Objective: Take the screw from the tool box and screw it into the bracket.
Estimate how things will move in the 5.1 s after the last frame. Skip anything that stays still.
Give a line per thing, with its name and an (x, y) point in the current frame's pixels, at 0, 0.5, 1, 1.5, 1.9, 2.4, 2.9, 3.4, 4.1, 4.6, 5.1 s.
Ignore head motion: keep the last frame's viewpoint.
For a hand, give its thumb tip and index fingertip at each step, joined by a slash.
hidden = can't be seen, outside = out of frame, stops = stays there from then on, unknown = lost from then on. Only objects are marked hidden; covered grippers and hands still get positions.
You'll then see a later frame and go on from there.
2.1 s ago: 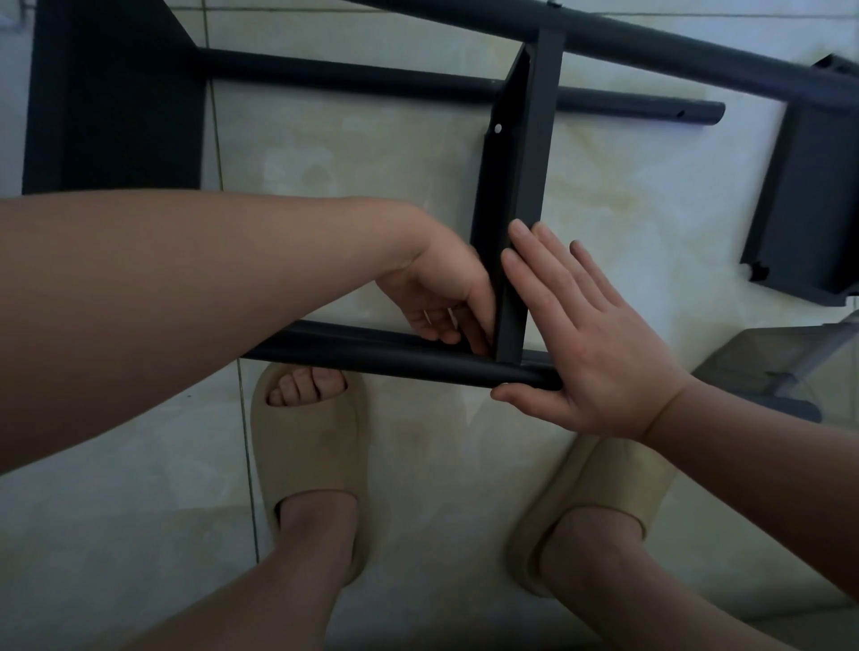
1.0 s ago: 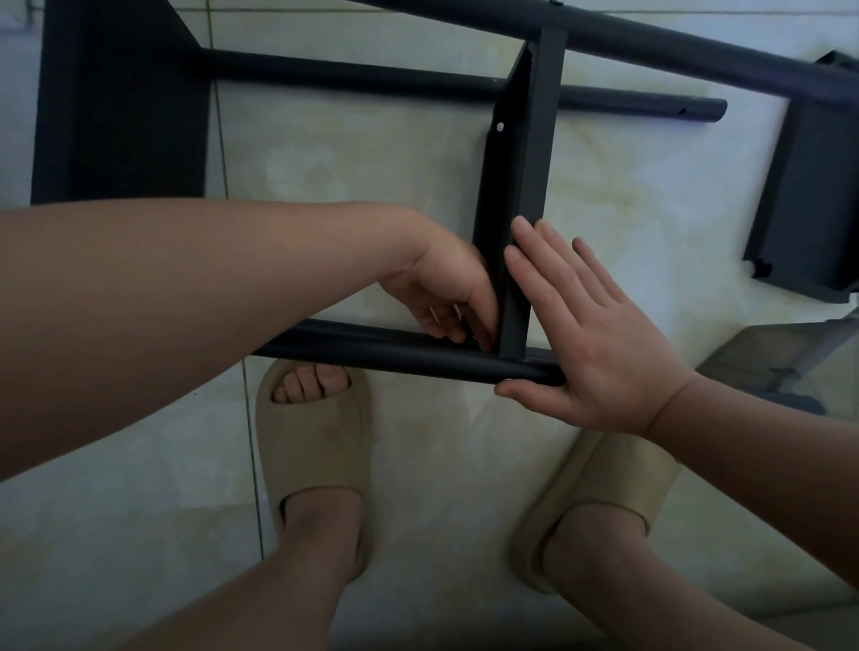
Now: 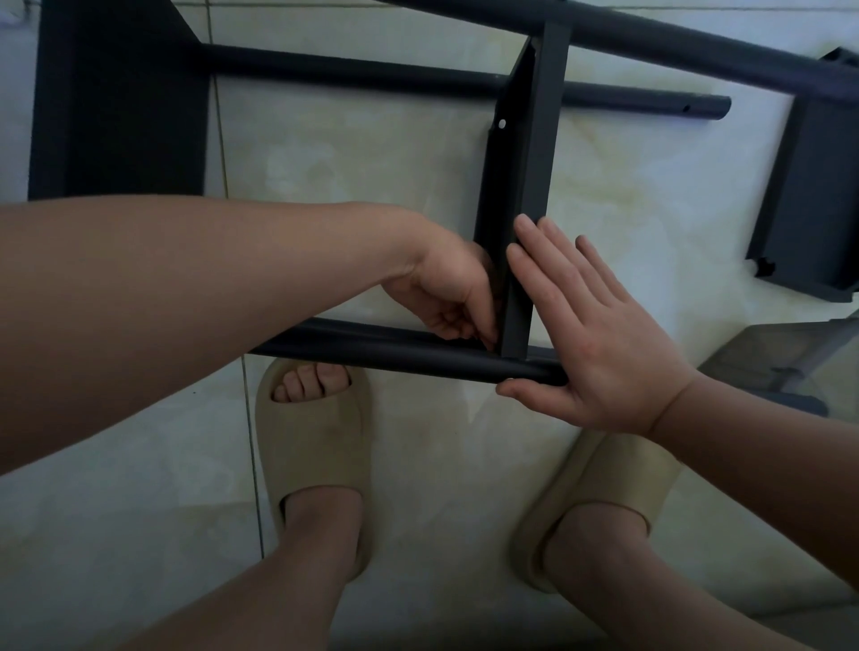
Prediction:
left hand: (486, 343)/(498, 340) (493, 342)/(499, 347) (484, 343)/(495, 341) (487, 343)/(495, 344) (483, 344)/(494, 343) (485, 344)/(496, 343) (482, 346)/(492, 341) (486, 345)/(496, 345) (491, 344)/(498, 350) (485, 346)/(494, 343) (478, 333)/(469, 347)

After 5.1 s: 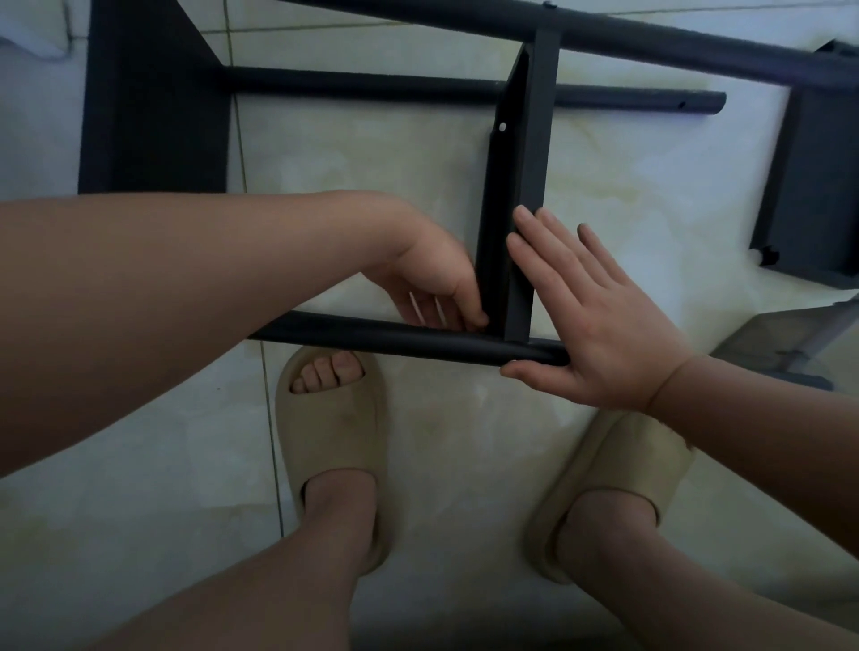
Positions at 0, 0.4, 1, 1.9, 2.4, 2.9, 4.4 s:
black metal rack frame: (525, 177) (532, 183) (734, 388) (627, 36) (703, 28) (681, 10) (726, 73)
left hand: (483, 322)/(475, 336) (434, 356)/(414, 332) (464, 149)/(516, 160) outside (675, 38)/(594, 126) (642, 24)/(603, 43) outside
right hand: (500, 355)/(516, 234) (504, 344)/(503, 194) (789, 305)/outside outside (735, 186)/(710, 38) (712, 197)/(723, 204) outside

